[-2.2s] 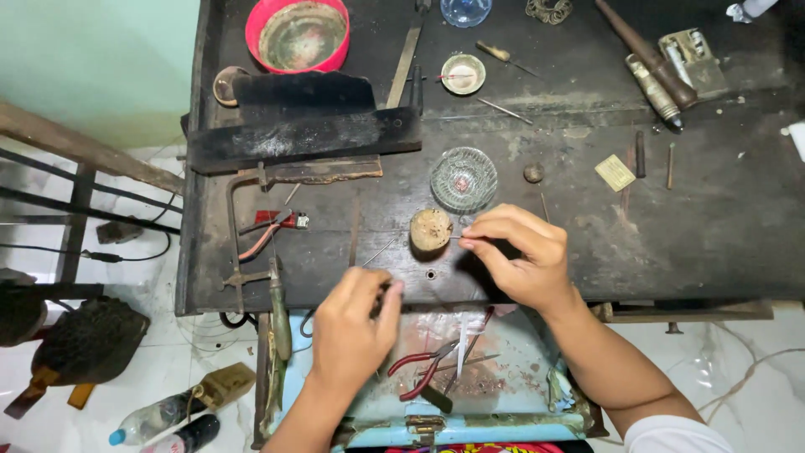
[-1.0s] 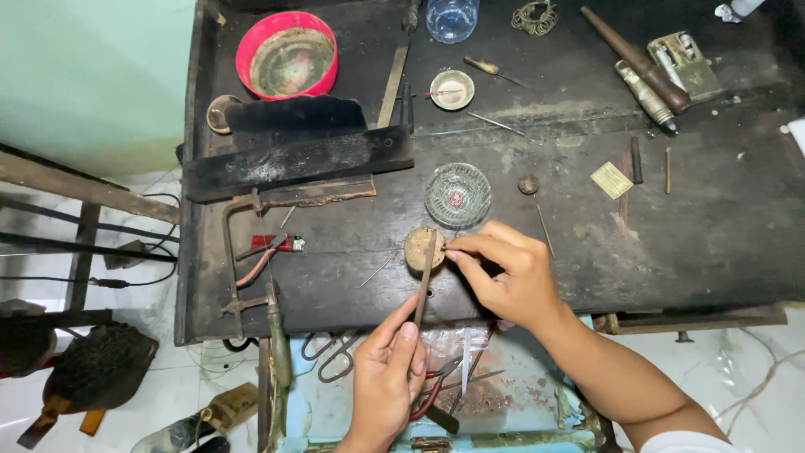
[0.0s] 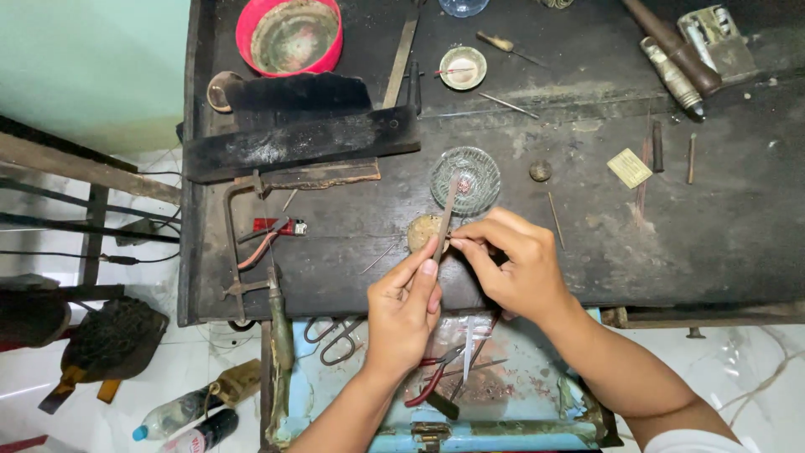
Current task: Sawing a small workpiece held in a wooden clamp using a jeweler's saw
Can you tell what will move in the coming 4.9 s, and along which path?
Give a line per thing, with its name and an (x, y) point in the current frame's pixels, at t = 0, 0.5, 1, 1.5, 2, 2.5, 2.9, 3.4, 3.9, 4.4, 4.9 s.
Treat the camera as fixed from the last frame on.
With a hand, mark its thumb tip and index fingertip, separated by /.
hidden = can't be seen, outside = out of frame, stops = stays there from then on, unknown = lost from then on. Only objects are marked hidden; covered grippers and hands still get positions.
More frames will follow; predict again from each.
flat metal hand file: (443, 234) (439, 254) (435, 262) (438, 239) (432, 222) (414, 244) (410, 241) (404, 233) (401, 231) (387, 220) (333, 260)
tiny thin metal workpiece: (449, 238) (449, 237) (450, 237) (451, 238) (452, 243) (441, 298) (435, 299) (435, 286) (438, 281) (457, 247) (443, 224)
left hand: (433, 266)/(437, 237) (431, 288)/(434, 257) (425, 300)/(428, 269) (430, 273)/(431, 243) (426, 259)/(426, 225) (437, 305)/(434, 294) (427, 304)/(429, 294) (427, 291)/(426, 283) (426, 289)/(428, 280) (388, 273)/(372, 236) (288, 319)/(259, 297)
right hand: (455, 237)/(456, 239) (456, 236)/(456, 238) (458, 236)/(456, 237) (459, 237)/(459, 240) (456, 239)/(455, 241) (446, 287)/(445, 301) (440, 302)/(438, 295) (439, 289)/(444, 285) (441, 284)/(449, 275) (460, 248)/(461, 249) (452, 227)/(447, 222)

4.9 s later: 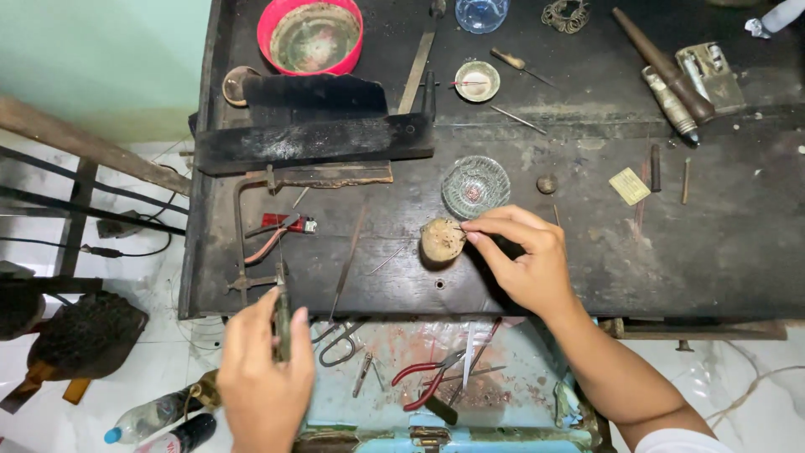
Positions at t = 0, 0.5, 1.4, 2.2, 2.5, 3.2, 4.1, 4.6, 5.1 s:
jeweler's saw with green handle: (262, 273) (256, 278) (455, 295) (459, 282) (459, 287) (459, 286) (436, 277) (448, 277) (449, 279)
left hand: (301, 316)/(274, 292) (256, 330)/(266, 301) (444, 358)/(432, 304) (449, 351)/(435, 297) (449, 353)/(437, 300) (446, 340)/(437, 299) (438, 326)/(431, 292) (440, 320)/(436, 288) (442, 321)/(437, 287)

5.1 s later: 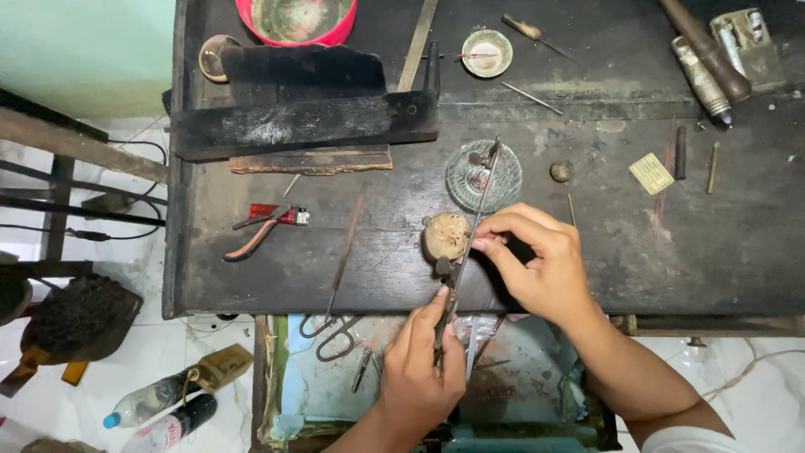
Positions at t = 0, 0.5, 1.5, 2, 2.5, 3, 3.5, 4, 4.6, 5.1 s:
jeweler's saw with green handle: (454, 277) (455, 278) (445, 299) (452, 283) (457, 278) (456, 270) (457, 270) (456, 282) (446, 314) (451, 296)
left hand: (447, 326)/(442, 291) (446, 330)/(440, 293) (437, 360)/(434, 318) (440, 341)/(441, 303) (444, 333)/(445, 294) (446, 325)/(445, 286) (449, 325)/(445, 286) (446, 339)/(445, 298) (432, 375)/(434, 334) (437, 354)/(438, 313)

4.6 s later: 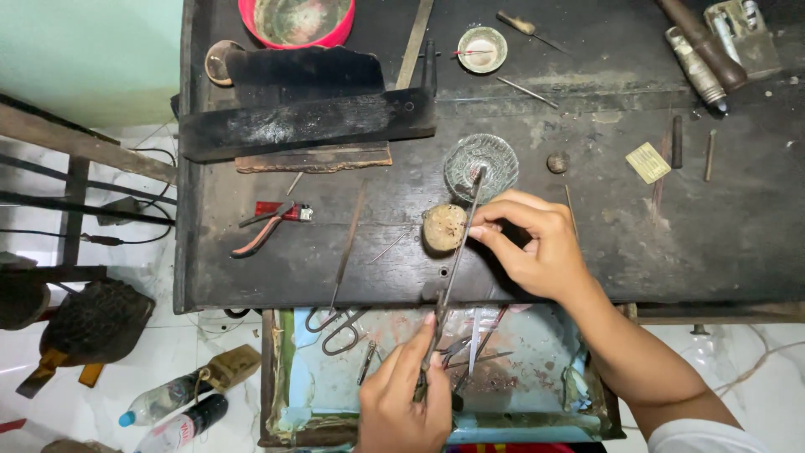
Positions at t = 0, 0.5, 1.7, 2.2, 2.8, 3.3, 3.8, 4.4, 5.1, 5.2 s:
jeweler's saw with green handle: (444, 299) (448, 282) (443, 297) (450, 274) (308, 264) (296, 260) (296, 260) (298, 259) (294, 302) (348, 316)
tiny thin metal workpiece: (469, 226) (469, 227) (468, 228) (470, 228) (482, 213) (486, 213) (505, 193) (480, 207) (455, 212) (456, 212)
left hand: (431, 357)/(433, 318) (436, 337)/(435, 297) (432, 362)/(430, 317) (439, 334)/(437, 292) (326, 313)/(321, 296) (404, 226)/(404, 217) (406, 188)/(407, 192) (311, 288)/(286, 281) (343, 349)/(344, 334) (380, 373)/(395, 364)
right hand: (470, 226)/(474, 226) (471, 228)/(474, 226) (471, 227)/(474, 227) (471, 227)/(476, 226) (484, 216)/(493, 213) (488, 212)/(495, 207) (508, 193)/(513, 188) (487, 208)/(485, 205) (465, 210)/(463, 212) (468, 212)/(463, 214)

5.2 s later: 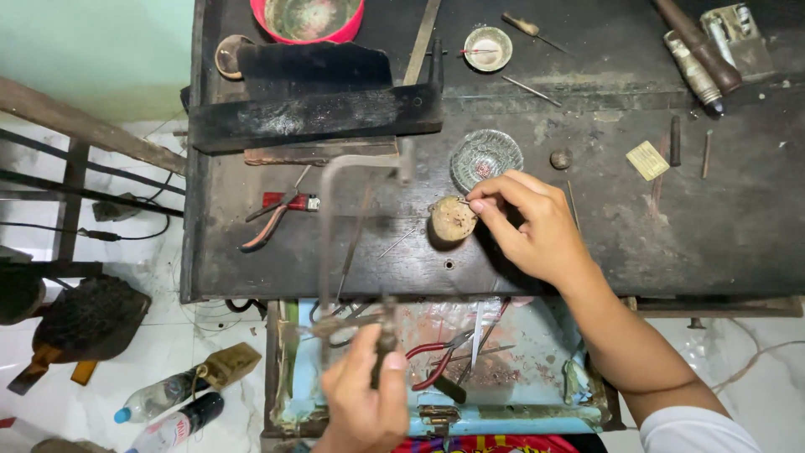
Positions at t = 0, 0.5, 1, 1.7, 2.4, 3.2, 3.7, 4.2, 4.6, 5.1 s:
jeweler's saw with green handle: (358, 302) (466, 282) (458, 275) (462, 273) (463, 260) (466, 261) (449, 263) (458, 261) (462, 257) (454, 283)
tiny thin metal workpiece: (465, 201) (466, 199) (466, 201) (464, 200) (464, 200) (465, 201) (476, 215) stops
left hand: (391, 356)/(405, 349) (447, 326)/(441, 287) (442, 324)/(440, 290) (448, 324)/(446, 292) (452, 310)/(450, 279) (456, 319)/(452, 278) (443, 311)/(441, 277) (445, 309)/(447, 275) (454, 302)/(451, 272) (445, 339)/(446, 300)
right hand: (477, 201)/(473, 203) (477, 199)/(475, 201) (482, 201)/(482, 201) (484, 201)/(474, 207) (484, 201)/(474, 203) (491, 198)/(475, 205) (485, 216)/(481, 214) stops

